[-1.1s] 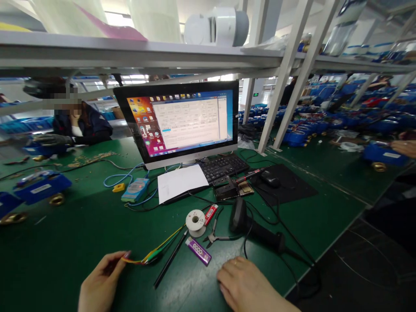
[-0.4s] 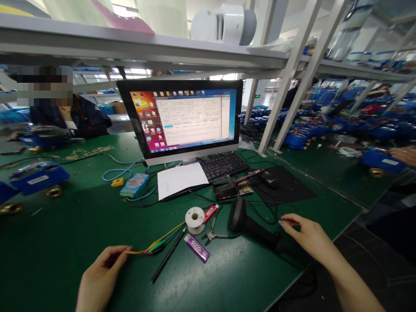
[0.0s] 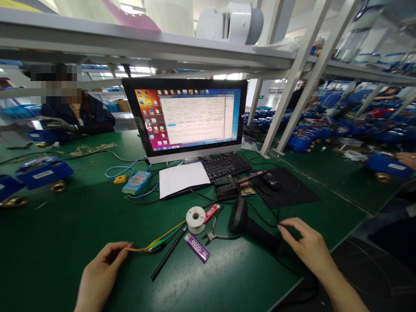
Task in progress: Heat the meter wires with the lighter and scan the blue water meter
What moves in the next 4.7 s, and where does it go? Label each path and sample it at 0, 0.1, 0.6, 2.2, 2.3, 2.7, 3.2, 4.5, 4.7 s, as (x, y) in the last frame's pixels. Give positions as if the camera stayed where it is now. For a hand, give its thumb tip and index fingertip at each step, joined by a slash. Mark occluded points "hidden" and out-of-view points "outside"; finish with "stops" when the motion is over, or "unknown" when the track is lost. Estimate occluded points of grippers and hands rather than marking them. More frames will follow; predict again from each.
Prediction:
yellow and green clip wires: (156, 244) (156, 244) (155, 245) (94, 264) (92, 267) (95, 268) (113, 262) (160, 237) (156, 238)
black handheld barcode scanner: (251, 225) (251, 225) (251, 231) (249, 249) (249, 249) (245, 249) (274, 210) (257, 209) (257, 209)
left hand: (129, 248)/(129, 245) (129, 248)/(129, 245) (130, 247)/(130, 245) (70, 260)/(61, 265) (72, 258)/(59, 265) (76, 255)/(71, 258) (100, 246)/(99, 244) (131, 247)/(130, 250) (124, 247)/(126, 247)
right hand: (281, 230)/(282, 227) (274, 236)/(274, 229) (265, 252)/(267, 242) unknown

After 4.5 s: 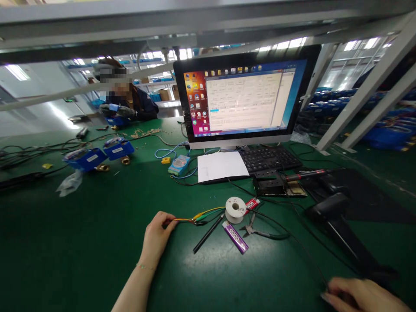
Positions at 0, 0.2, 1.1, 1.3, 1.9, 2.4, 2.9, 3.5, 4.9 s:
yellow and green clip wires: (200, 218) (197, 218) (195, 216) (195, 216) (200, 208) (215, 216) (217, 214) (216, 216) (211, 213)
left hand: (178, 220)/(176, 222) (173, 219)/(173, 219) (155, 213)/(156, 207) (165, 210)/(163, 213) (193, 211)/(188, 214) (225, 233)/(228, 233) (232, 239)/(234, 240) (225, 231)/(222, 239) (209, 220)/(211, 218)

